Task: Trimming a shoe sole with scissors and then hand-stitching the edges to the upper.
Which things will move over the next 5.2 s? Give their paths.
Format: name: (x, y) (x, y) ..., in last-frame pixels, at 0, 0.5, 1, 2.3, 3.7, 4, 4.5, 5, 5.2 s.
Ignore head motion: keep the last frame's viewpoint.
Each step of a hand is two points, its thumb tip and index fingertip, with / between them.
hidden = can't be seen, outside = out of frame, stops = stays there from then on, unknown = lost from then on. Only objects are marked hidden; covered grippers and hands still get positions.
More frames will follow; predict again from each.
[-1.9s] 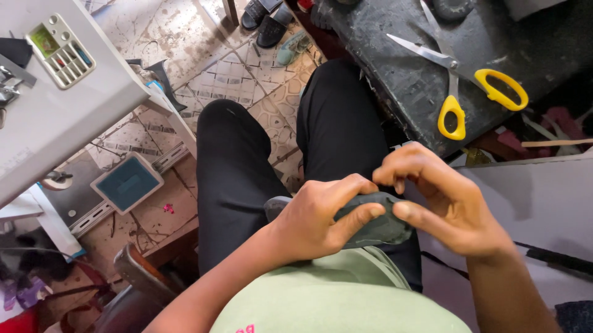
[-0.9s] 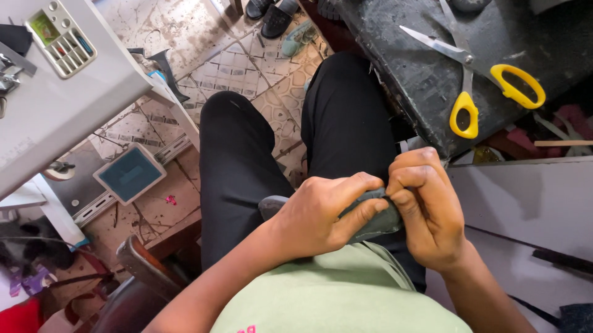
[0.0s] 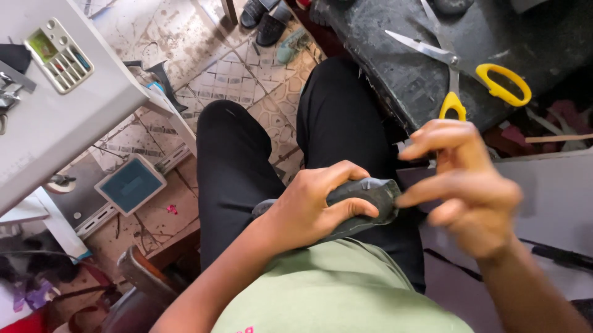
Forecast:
left hand: (374, 211)/(365, 183) (349, 177)/(358, 183) (351, 188)/(357, 177) (363, 185)/(369, 173) (371, 199)/(367, 188) stops
right hand: (414, 232)/(395, 198) (377, 191)/(383, 155) (374, 184)/(389, 151) (397, 158)/(383, 164) (388, 201)/(380, 184) (391, 209)/(373, 184) (394, 187)/(395, 161) (390, 178)/(385, 163) (377, 181)/(382, 170)

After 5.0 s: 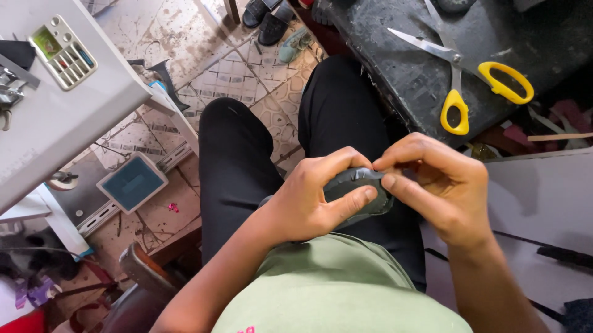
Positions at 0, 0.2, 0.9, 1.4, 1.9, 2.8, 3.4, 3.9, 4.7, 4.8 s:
left hand: (372, 196)/(367, 176) (375, 199)/(370, 181) (368, 196)/(366, 178) (372, 207)/(368, 188) (371, 207)/(365, 189) (374, 213)/(370, 195) (373, 207)/(366, 192) (377, 210)/(372, 193) (374, 212)/(370, 197) (374, 215)/(373, 197)
right hand: (390, 178)/(385, 163) (377, 181)/(382, 169) (383, 181)/(378, 159) (374, 187)/(380, 181) (389, 188)/(383, 177) (376, 194)/(386, 185) (379, 190)/(387, 185) (382, 198)/(382, 181) (387, 203)/(387, 183) (386, 205)/(385, 187)

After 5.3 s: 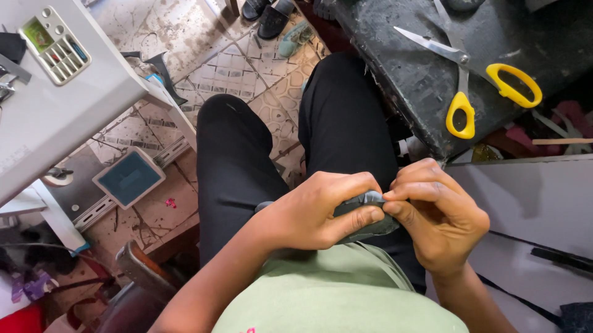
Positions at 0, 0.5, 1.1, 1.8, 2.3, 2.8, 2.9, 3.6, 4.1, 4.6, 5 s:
dark grey covered shoe sole: (345, 215) (345, 212) (337, 204) (340, 201) (342, 203) (339, 205) (338, 202) (342, 205) (341, 205) (346, 205) (348, 210)
left hand: (380, 220)/(377, 203) (379, 214)/(374, 200) (371, 194)/(367, 181) (376, 184)/(371, 167) (379, 195)/(373, 173) (379, 197)/(371, 180) (377, 193)/(368, 177) (380, 201)/(375, 184) (375, 200)/(371, 184) (381, 197)/(373, 181) (384, 206)/(378, 190)
right hand: (382, 201)/(391, 191) (382, 198)/(395, 191) (388, 201)/(372, 177) (388, 181)/(387, 156) (395, 177)/(391, 165) (383, 171)/(390, 171) (386, 168)/(387, 169) (391, 186)/(388, 168) (378, 184)/(385, 177) (401, 163)/(387, 172) (398, 191)/(398, 176)

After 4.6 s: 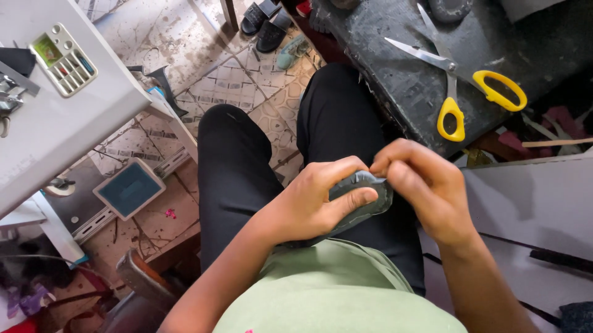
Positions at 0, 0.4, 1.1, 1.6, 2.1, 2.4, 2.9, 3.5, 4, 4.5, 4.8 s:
dark grey covered shoe sole: (341, 206) (343, 212) (334, 208) (337, 209) (333, 209) (330, 207) (330, 203) stops
left hand: (374, 198)/(367, 183) (378, 206)/(372, 191) (370, 199)/(360, 187) (372, 201)/(360, 190) (372, 192)/(363, 182) (367, 185)/(359, 173) (367, 192)/(359, 170) (359, 177)/(363, 160) (365, 184)/(370, 167) (358, 181)/(360, 164) (360, 180)/(361, 163)
right hand: (393, 164)/(380, 174) (390, 191)/(390, 177) (377, 183)/(379, 179) (377, 180)/(389, 180) (384, 187)/(379, 173) (386, 197)/(368, 169) (382, 191)/(372, 176) (385, 175)/(386, 155) (379, 175)/(381, 166) (382, 172)/(376, 167) (374, 184)/(377, 163)

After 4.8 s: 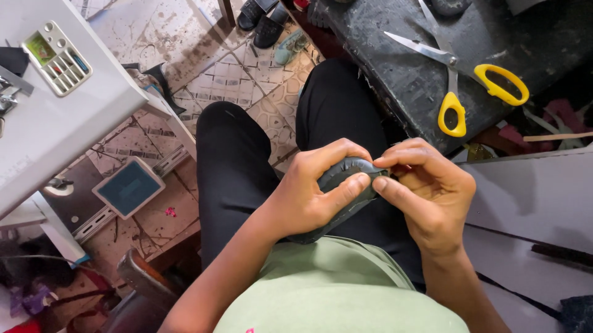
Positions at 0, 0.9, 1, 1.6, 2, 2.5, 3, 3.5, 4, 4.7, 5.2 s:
left hand: (364, 180)/(365, 163) (371, 192)/(375, 172) (371, 192)/(375, 172) (363, 182)/(366, 167) (368, 185)/(368, 170) (370, 182)/(368, 171) (369, 184)/(362, 160) (366, 168)/(365, 152) (369, 172)/(370, 154) (363, 167)/(363, 154) (366, 174)/(368, 156)
right hand: (378, 184)/(381, 163) (377, 174)/(386, 172) (375, 173)/(384, 169) (381, 182)/(382, 165) (378, 180)/(388, 173) (382, 186)/(380, 172) (385, 185)/(365, 170) (379, 172)/(382, 147) (381, 171)/(387, 165) (389, 158)/(375, 158) (385, 170)/(388, 153)

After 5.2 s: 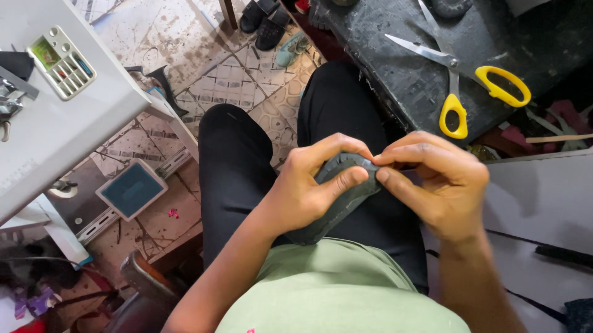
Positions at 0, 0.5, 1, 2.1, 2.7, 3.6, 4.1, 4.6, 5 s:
left hand: (366, 175)/(368, 158) (369, 183)/(369, 161) (361, 175)/(363, 164) (371, 180)/(366, 164) (357, 153)/(350, 135) (354, 150)/(354, 136) (359, 150)/(364, 147) (370, 166)/(370, 156) (360, 158)/(364, 155)
right hand: (385, 171)/(387, 154) (367, 172)/(375, 167) (387, 169)/(375, 168) (372, 180)/(384, 175) (375, 183)/(362, 165) (360, 163)/(370, 164) (381, 171)/(387, 161) (381, 164)/(385, 171) (388, 161)/(380, 156)

